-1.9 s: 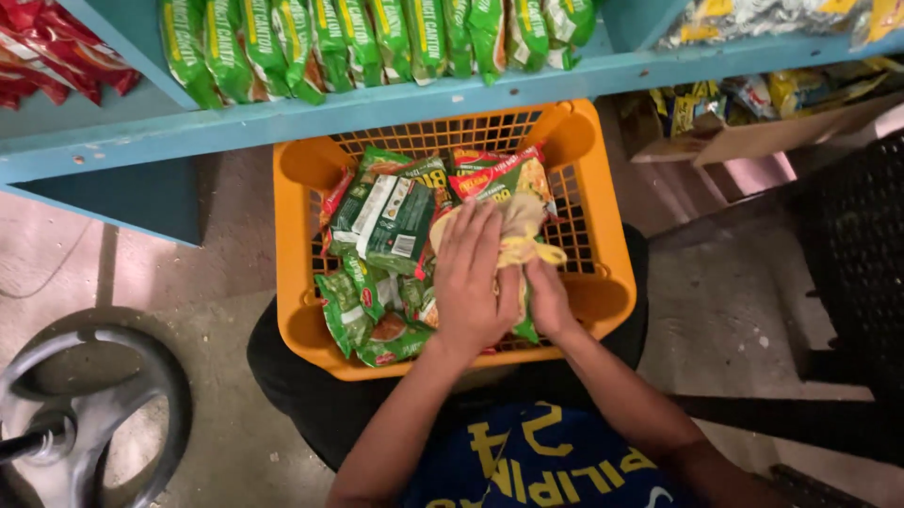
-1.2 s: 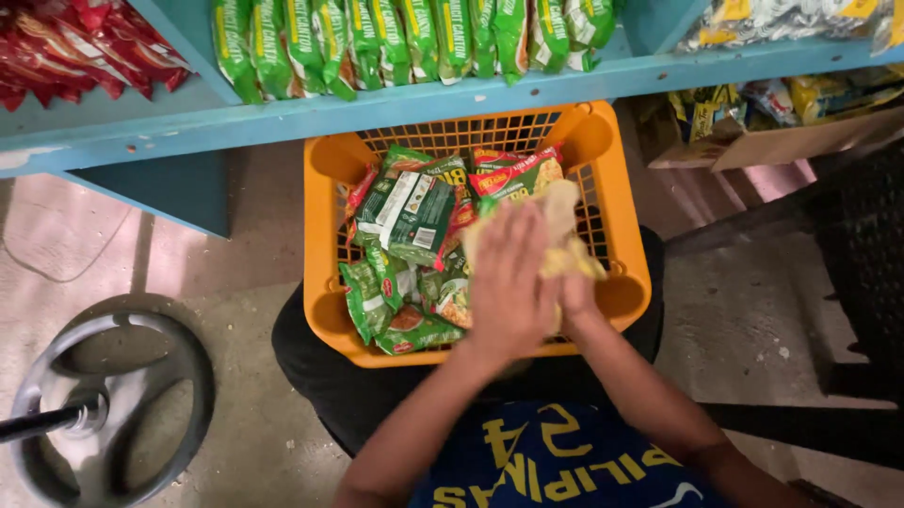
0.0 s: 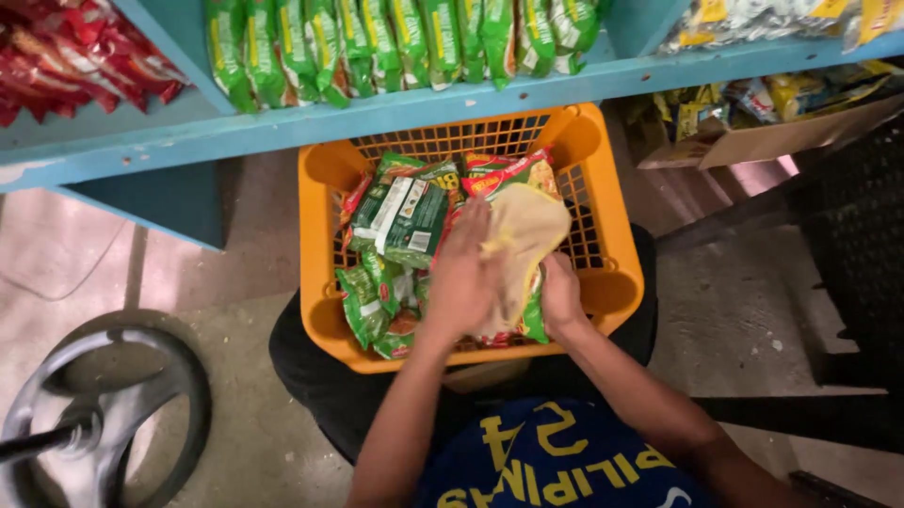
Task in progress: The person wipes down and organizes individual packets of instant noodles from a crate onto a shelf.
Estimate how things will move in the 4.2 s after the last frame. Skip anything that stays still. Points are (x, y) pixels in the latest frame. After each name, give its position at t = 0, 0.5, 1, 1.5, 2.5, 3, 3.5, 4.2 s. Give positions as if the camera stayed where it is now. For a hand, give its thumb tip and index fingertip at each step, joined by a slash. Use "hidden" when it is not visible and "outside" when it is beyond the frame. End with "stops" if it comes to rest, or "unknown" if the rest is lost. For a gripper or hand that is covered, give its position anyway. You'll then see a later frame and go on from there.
beige and yellow cloth: (520, 247) (480, 239) (449, 264) (529, 279) (486, 233) (445, 257) (427, 217) (476, 216)
green Pancit Canton noodle packet: (533, 303) (517, 289) (529, 245) (491, 242) (505, 280) (499, 251) (507, 257) (521, 251)
left hand: (500, 256)/(480, 203) (480, 258)/(457, 235) (448, 295)/(431, 257) (531, 290)/(523, 272) (482, 244)/(473, 207) (445, 258)/(446, 234) (435, 236)/(439, 211) (502, 236)/(469, 197)
right hand: (543, 247)/(521, 240) (534, 239)/(508, 249) (583, 208)/(552, 210) (539, 228)/(507, 242) (530, 235)/(504, 242) (558, 211)/(529, 204) (544, 217)/(525, 222) (559, 214)/(519, 209)

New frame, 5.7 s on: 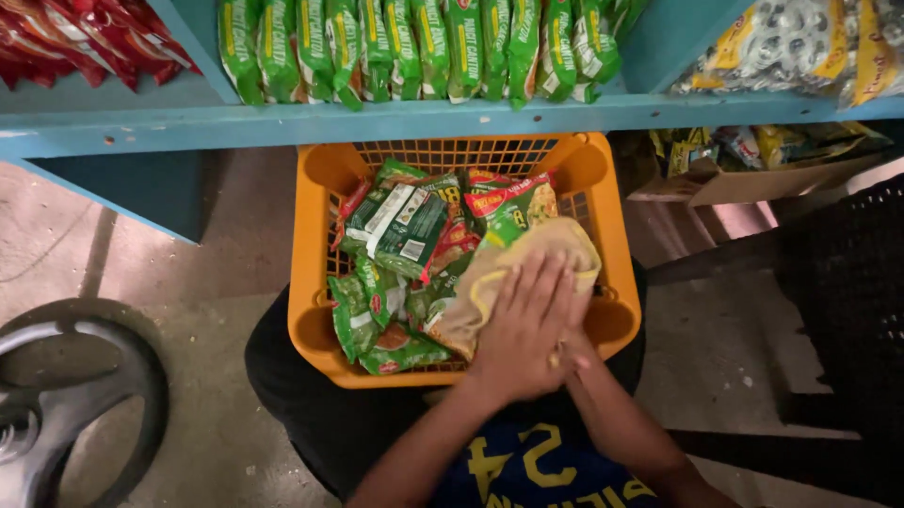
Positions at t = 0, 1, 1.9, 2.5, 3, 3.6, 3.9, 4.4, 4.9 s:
beige and yellow cloth: (516, 268) (567, 305) (440, 288) (521, 263) (494, 254) (460, 325) (455, 292) (454, 282) (392, 303)
green Pancit Canton noodle packet: (497, 240) (529, 247) (525, 282) (548, 265) (525, 278) (523, 286) (520, 271) (511, 247) (507, 280)
left hand: (581, 341)/(556, 267) (559, 308)/(546, 282) (504, 253)/(493, 211) (533, 264)/(499, 231) (493, 230)/(483, 196) (490, 251)/(503, 252) (478, 249)/(481, 242) (462, 266)/(457, 256) (476, 351)/(494, 334)
right hand: (580, 272)/(553, 251) (592, 237)/(548, 244) (568, 264)/(532, 253) (587, 247)/(548, 240) (571, 259)/(528, 250) (581, 243)/(552, 249) (578, 245)/(574, 250) (649, 225)/(577, 242) (547, 265)/(530, 248)

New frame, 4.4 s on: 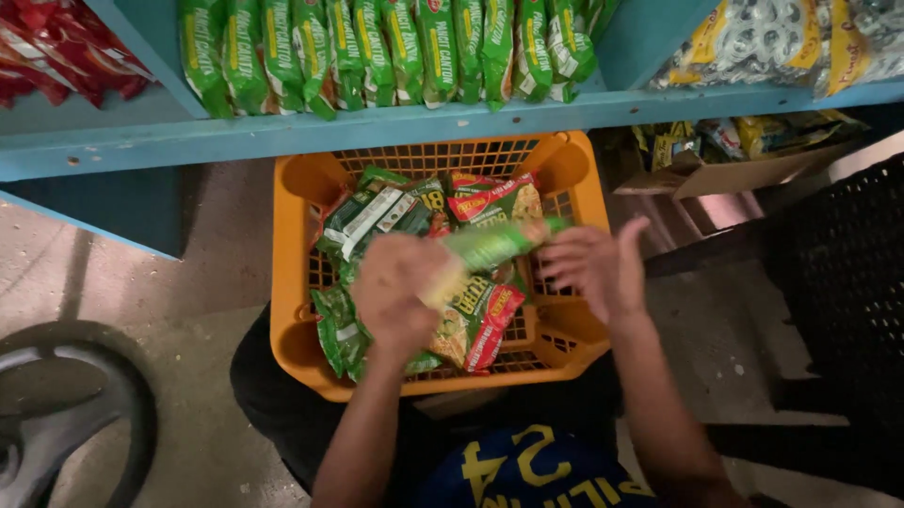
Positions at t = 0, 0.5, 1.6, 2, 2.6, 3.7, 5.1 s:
beige and yellow cloth: (441, 282) (378, 306) (554, 266) (478, 292) (462, 270) (480, 238) (503, 295)
green Pancit Canton noodle packet: (497, 244) (497, 276) (493, 248) (509, 280) (497, 279) (510, 278) (510, 254)
left hand: (448, 266)/(443, 256) (465, 350)/(483, 333) (544, 283)/(533, 240) (478, 219)/(492, 221) (456, 227)/(464, 232) (483, 264)/(478, 237) (525, 331)/(476, 275)
right hand: (636, 216)/(565, 235) (537, 259)/(519, 242) (554, 258)/(544, 241) (543, 262)/(531, 282) (535, 258)/(522, 281) (533, 263)/(526, 282) (551, 256)/(537, 271)

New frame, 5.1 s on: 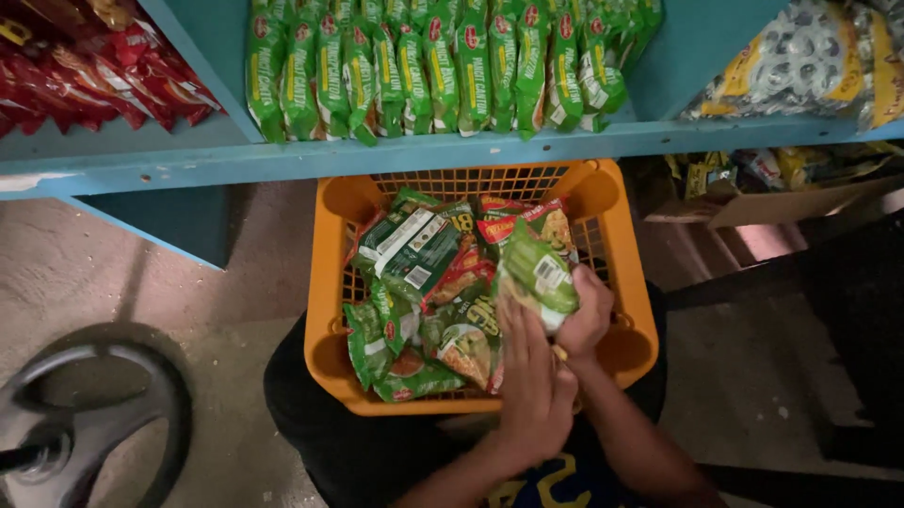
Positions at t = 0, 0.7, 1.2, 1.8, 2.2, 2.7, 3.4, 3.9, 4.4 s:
beige and yellow cloth: (530, 313) (463, 361) (484, 363) (550, 258) (535, 272) (491, 340) (530, 274) stops
green Pancit Canton noodle packet: (538, 274) (495, 290) (515, 295) (488, 259) (513, 286) (534, 303) (540, 274) (606, 271) (649, 284)
left hand: (551, 349)/(503, 293) (439, 293)/(443, 298) (455, 290)/(461, 288) (563, 310)/(545, 249) (541, 299)/(526, 258) (475, 264)/(489, 269) (521, 291)/(510, 250) (527, 259)/(544, 252) (613, 317)/(619, 269)
right hand: (579, 277)/(564, 291) (531, 318)/(539, 287) (557, 317)/(527, 293) (577, 304)/(542, 272) (577, 297)/(537, 280) (601, 295)/(554, 279) (597, 340)/(619, 290) (631, 305)/(635, 264) (652, 299)/(665, 263)

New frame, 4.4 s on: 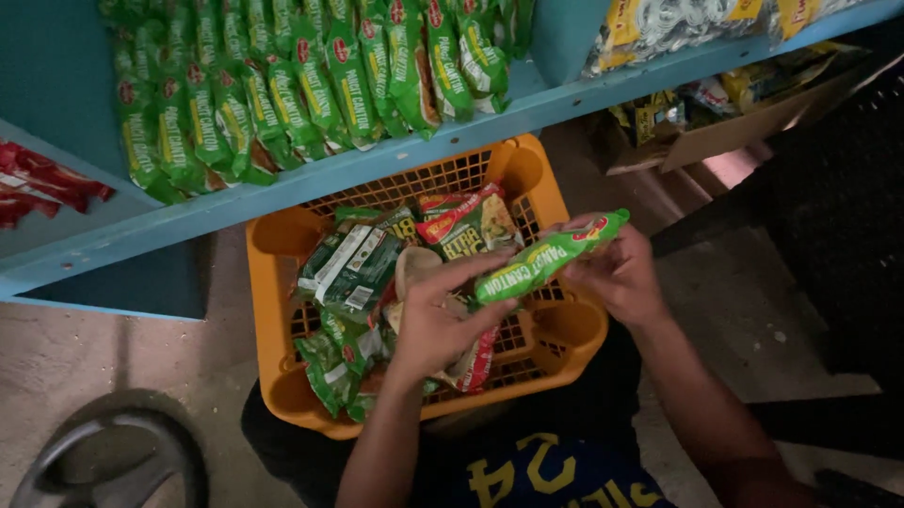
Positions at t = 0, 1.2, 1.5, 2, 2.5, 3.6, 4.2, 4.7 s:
beige and yellow cloth: (421, 275) (421, 275) (421, 275) (421, 275) (421, 275) (391, 360) (391, 364) (358, 387)
green Pancit Canton noodle packet: (548, 257) (503, 73) (514, 55) (511, 49) (521, 53) (435, 85) stops
green Pancit Canton noodle packet: (353, 216) hidden hidden hidden hidden hidden (342, 228) (408, 203)
left hand: (511, 301)/(507, 253) (523, 15)/outside (530, 12)/(503, 24) (515, 15)/(511, 0) (528, 26)/(509, 23) (384, 408)/(379, 399) (380, 418)/(378, 416) (318, 399)/(336, 391)
right hand: (567, 267)/(571, 228) (504, 73)/(511, 16) (497, 77)/(506, 34) (506, 82)/(523, 14) (509, 95)/(509, 44) (357, 205)/(316, 201) (365, 222)/(369, 221) (437, 196)/(435, 189)

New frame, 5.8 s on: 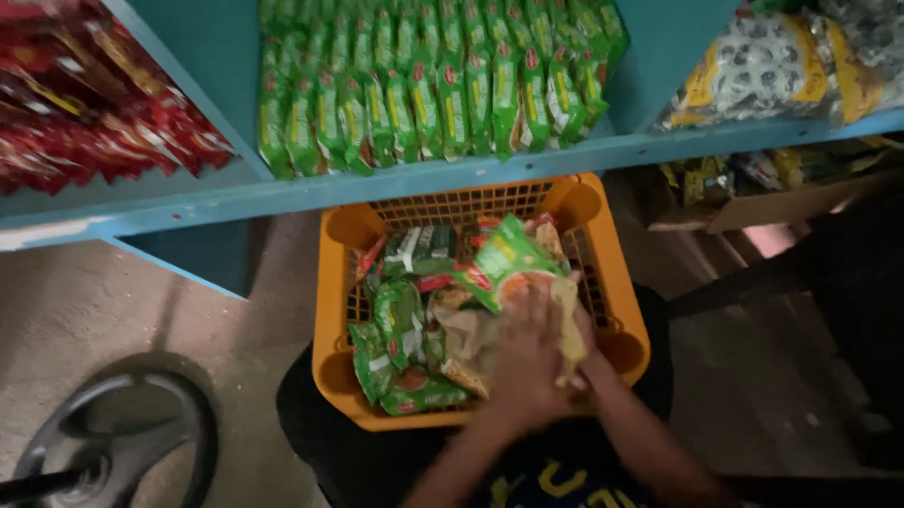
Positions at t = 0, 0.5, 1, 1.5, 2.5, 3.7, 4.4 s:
beige and yellow cloth: (494, 339) (463, 301) (530, 273) (557, 310) (532, 300) (544, 280) (534, 285)
green Pancit Canton noodle packet: (511, 268) (516, 278) (540, 338) (503, 290) (543, 311) (493, 283) (490, 298)
left hand: (583, 360)/(552, 289) (525, 303)/(505, 267) (529, 298)/(506, 243) (580, 361)/(559, 290) (543, 353)/(514, 300) (545, 363)/(546, 328) (556, 360)/(544, 320)
right hand: (578, 286)/(536, 285) (562, 303)/(528, 308) (555, 308)/(541, 300) (573, 328)/(564, 308) (576, 288)/(560, 282) (560, 308)/(543, 296) (558, 305)/(550, 307)

